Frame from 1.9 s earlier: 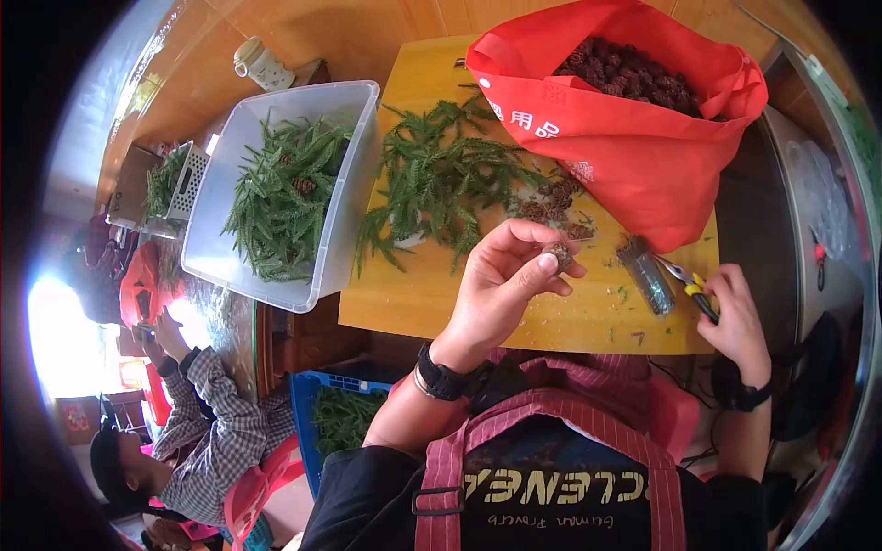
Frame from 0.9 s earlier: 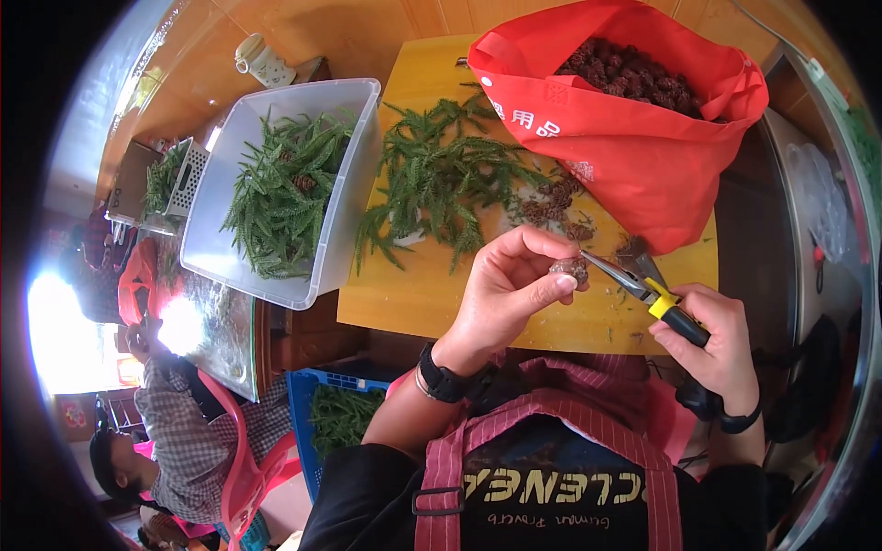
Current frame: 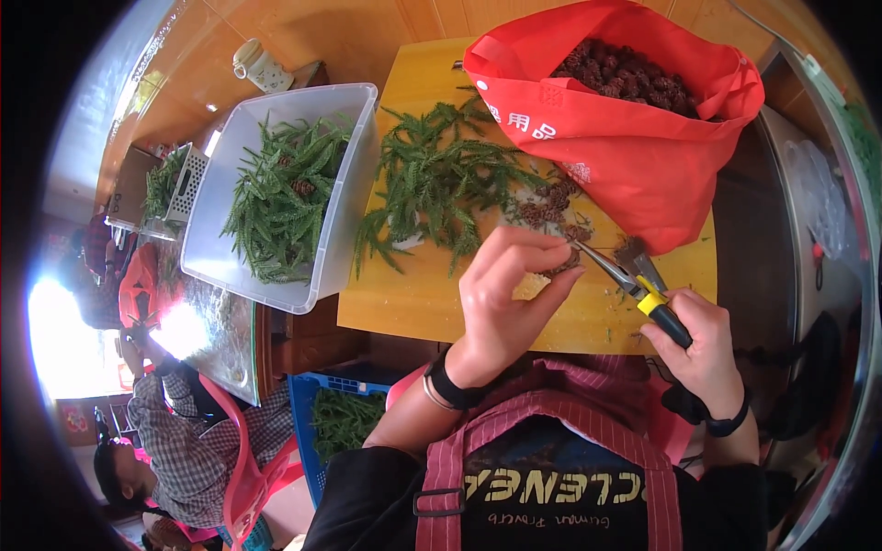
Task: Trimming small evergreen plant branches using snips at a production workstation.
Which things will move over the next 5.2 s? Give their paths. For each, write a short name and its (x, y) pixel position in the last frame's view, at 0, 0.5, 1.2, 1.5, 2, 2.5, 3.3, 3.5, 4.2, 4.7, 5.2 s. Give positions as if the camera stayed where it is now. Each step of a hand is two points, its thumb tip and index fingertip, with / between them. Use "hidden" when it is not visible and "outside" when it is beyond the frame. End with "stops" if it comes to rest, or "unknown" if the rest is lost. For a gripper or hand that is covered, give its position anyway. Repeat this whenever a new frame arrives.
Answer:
yellow and black needle-nose pliers: (646, 296) (643, 295) (643, 291) (639, 291) (640, 293) (678, 269) (667, 267) stops
small brown pine cone: (562, 260) (568, 256) (569, 249) (566, 250) (567, 251) (553, 240) (577, 256) (574, 261) (603, 268) (612, 269) hidden
green evergreen sprig: hidden hidden hidden hidden hidden hidden hidden hidden hidden (468, 170) (440, 160)
left hand: (565, 272)/(557, 254) (556, 249)/(565, 239) (556, 247)/(557, 227) (565, 260)/(560, 237) (563, 263)/(559, 247) (546, 249)/(548, 208) (568, 271)/(562, 251) (557, 275)/(556, 255) (505, 218)/(493, 185) (490, 211)/(484, 208) (416, 160)/(428, 163)
right hand: (648, 330)/(672, 322) (642, 326)/(671, 323) (639, 323)/(664, 321) (636, 323)/(662, 322) (637, 325)/(659, 324) (687, 303)/(694, 296) (588, 254)/(574, 226) (579, 246)/(567, 222) (611, 241)/(602, 211) (614, 240)/(612, 204) (597, 253)/(604, 208)

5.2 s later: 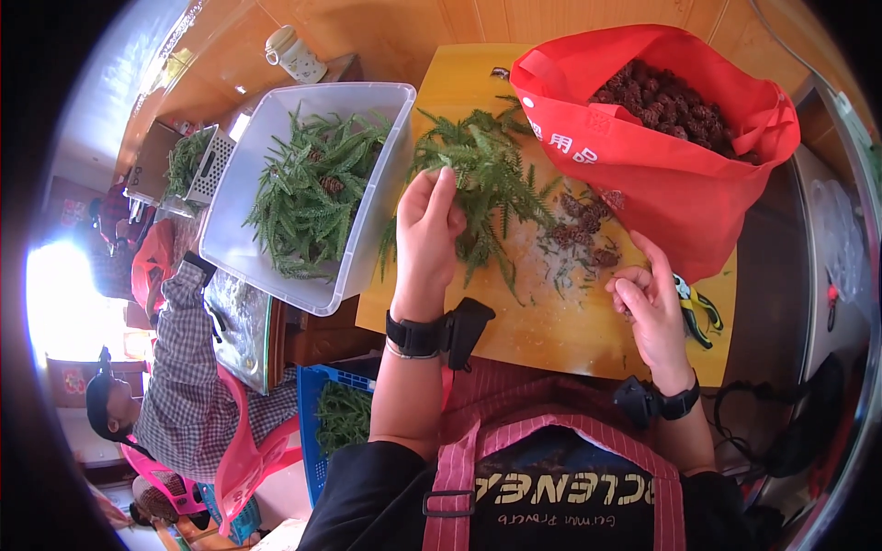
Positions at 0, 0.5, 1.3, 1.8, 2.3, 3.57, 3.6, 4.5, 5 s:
yellow and black needle-nose pliers: (690, 300) (690, 300) (690, 300) (690, 300) (690, 300) (684, 298) (689, 298) (659, 328) (629, 337)
small brown pine cone: hidden hidden (574, 179) (606, 282) (638, 271) (626, 336) stops
green evergreen sprig: (475, 172) (513, 243) (432, 269) (530, 271) (560, 268) (574, 276) (577, 276) (607, 297) (605, 298)
left hand: (451, 171)/(463, 174) (459, 250)/(482, 239) (379, 293)/(400, 274) (503, 298)/(513, 280) (545, 313)/(538, 287) (569, 309)/(563, 286) (570, 310)/(564, 288) (587, 324)/(583, 312) (581, 334)/(578, 313)
right hand: (623, 281)/(633, 235) (563, 258)/(572, 189) (545, 185)/(575, 94) (544, 309)/(567, 213) (580, 275)/(619, 200) (682, 320)/(685, 285) (697, 320)/(701, 285) (663, 376)/(682, 340) (631, 372)/(663, 371)

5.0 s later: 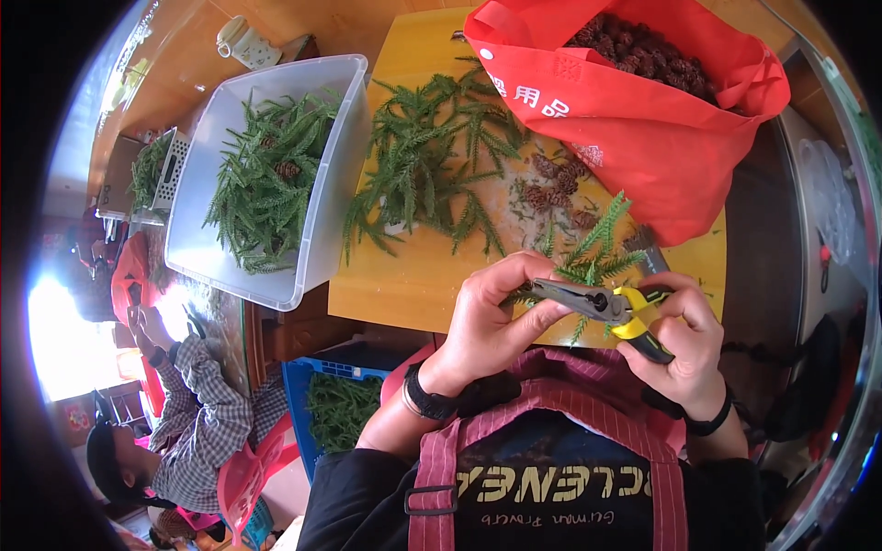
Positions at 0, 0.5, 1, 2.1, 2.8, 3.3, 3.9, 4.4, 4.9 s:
yellow and black needle-nose pliers: (620, 309) (609, 310) (609, 314) (665, 245) (668, 252) stops
small brown pine cone: (616, 306) (616, 306) (616, 306) (616, 306) (616, 302) (591, 321) (591, 298) (597, 296) (607, 294)
green evergreen sprig: (590, 266) (587, 272) (589, 283) (570, 261) (550, 257) (565, 270) (588, 256) stops
left hand: (566, 307)/(561, 284) (565, 320)/(559, 303) (562, 324)/(555, 305) (556, 293)/(545, 273) (538, 274)/(528, 252) (543, 270)/(538, 250) (558, 277)/(557, 257) (553, 276)/(549, 262) (565, 285)/(562, 265)
right hand: (623, 344)/(658, 342) (626, 340)/(651, 338) (635, 348)/(640, 323) (671, 277)/(687, 269) (611, 311)/(620, 288) (587, 333)/(592, 304) (592, 310)/(591, 266) (596, 305)/(616, 277) (595, 304)/(626, 276)

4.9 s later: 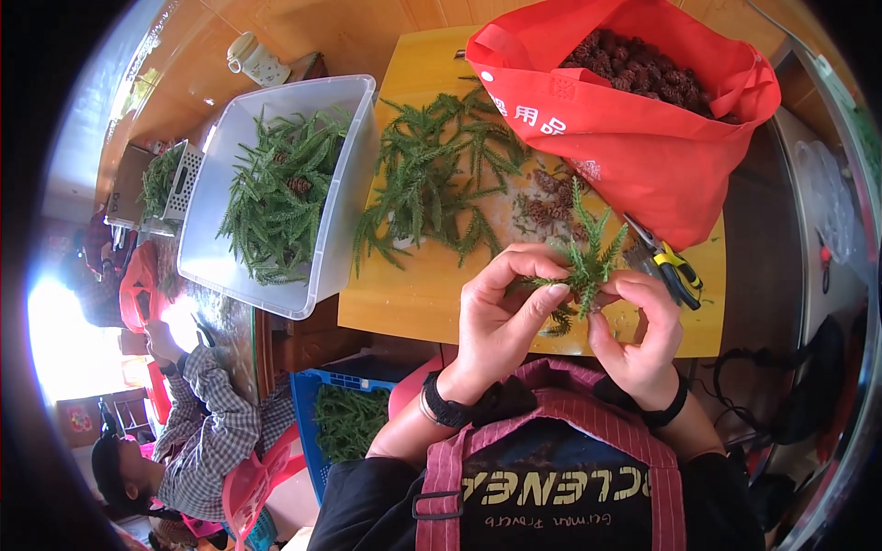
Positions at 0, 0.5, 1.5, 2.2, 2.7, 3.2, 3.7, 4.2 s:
small brown pine cone: (597, 298) (594, 330) (654, 374) (668, 326) (622, 316) (632, 302) (615, 287) hidden
green evergreen sprig: (580, 269) (564, 257) (596, 358) (594, 307) (591, 287) (595, 284) (593, 271) (592, 264)
left hand: (564, 294)/(561, 275) (551, 269)/(547, 252) (595, 346)/(606, 286) (561, 285)/(560, 268) (568, 285)/(562, 263) (583, 294)/(583, 275) (571, 284)/(566, 263) (588, 306)/(580, 266)
right hand: (594, 312)/(622, 284) (591, 337)/(595, 306) (651, 375)/(652, 362) (656, 332)/(652, 302) (618, 318)/(631, 285) (611, 303)/(646, 253) (608, 290)/(607, 245) (606, 284)/(608, 250)

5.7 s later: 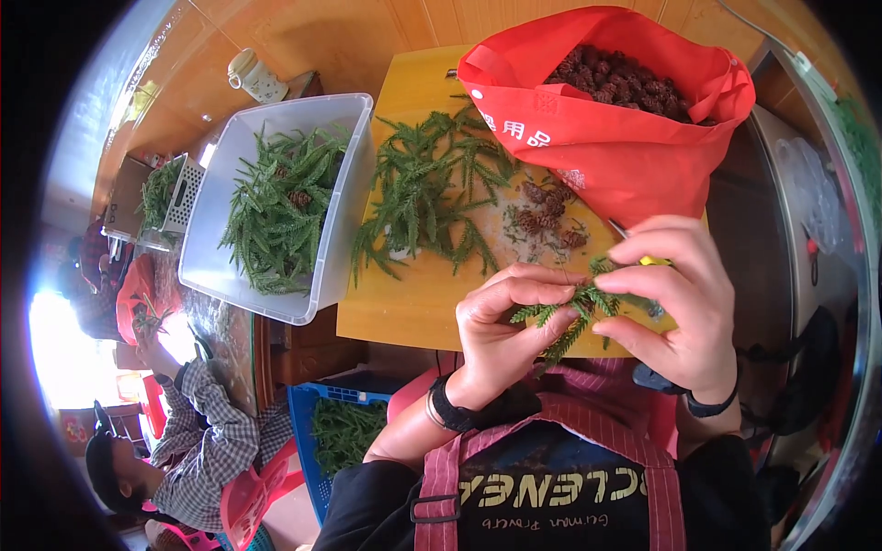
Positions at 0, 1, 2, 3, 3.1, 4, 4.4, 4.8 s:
yellow and black needle-nose pliers: (650, 259) (650, 259) (650, 259) (650, 259) (650, 259) (669, 269) (651, 319) (639, 323)
green evergreen sprig: (579, 303) (569, 314) (577, 321) (597, 315) (589, 331) (565, 362) (562, 366) (559, 377)
left hand: (568, 312)/(564, 300) (578, 317)/(568, 310) (587, 314)/(579, 307) (581, 315)/(579, 306) (575, 316)/(571, 305) (562, 340)/(551, 326) (561, 343)/(554, 326) (564, 354)/(550, 333)
right hand: (606, 313)/(619, 273) (598, 306)/(611, 257) (609, 318)/(610, 305) (625, 307)/(619, 253) (660, 269)/(668, 234) (680, 291)/(690, 282) (671, 348)/(676, 332) (658, 351)/(668, 332)

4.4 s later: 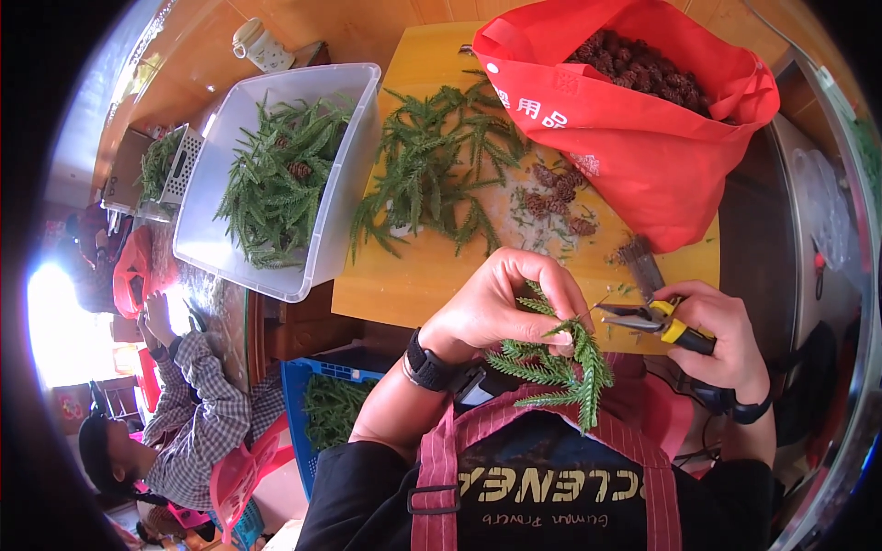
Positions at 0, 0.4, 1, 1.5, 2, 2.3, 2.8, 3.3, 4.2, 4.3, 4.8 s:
yellow and black needle-nose pliers: (661, 322) (649, 326) (656, 299) (661, 307) (650, 313) (641, 327) (642, 332) (651, 293) (630, 235) stops
green evergreen sprig: (565, 364) (561, 376) (580, 306) (574, 314) (564, 365) (553, 379) (546, 385) (576, 280) (570, 364) (570, 363) (587, 325)
left hand: (566, 340)/(559, 321) (568, 352)/(554, 327) (569, 290)/(567, 276) (562, 290)/(556, 277) (573, 335)/(556, 311) (565, 359)/(555, 329) (558, 364)/(550, 337) (556, 286)/(558, 276) (574, 337)/(578, 318) (574, 339)/(579, 319) (566, 312)/(571, 301)
right hand: (676, 351)/(682, 335) (663, 353)/(675, 335) (666, 323)/(683, 318) (683, 339)/(694, 320) (659, 348)/(664, 324) (650, 355)/(662, 332) (646, 358)/(659, 337) (666, 327)/(681, 317) (609, 338)/(602, 303) (607, 338)/(603, 307) (613, 307)/(616, 277)

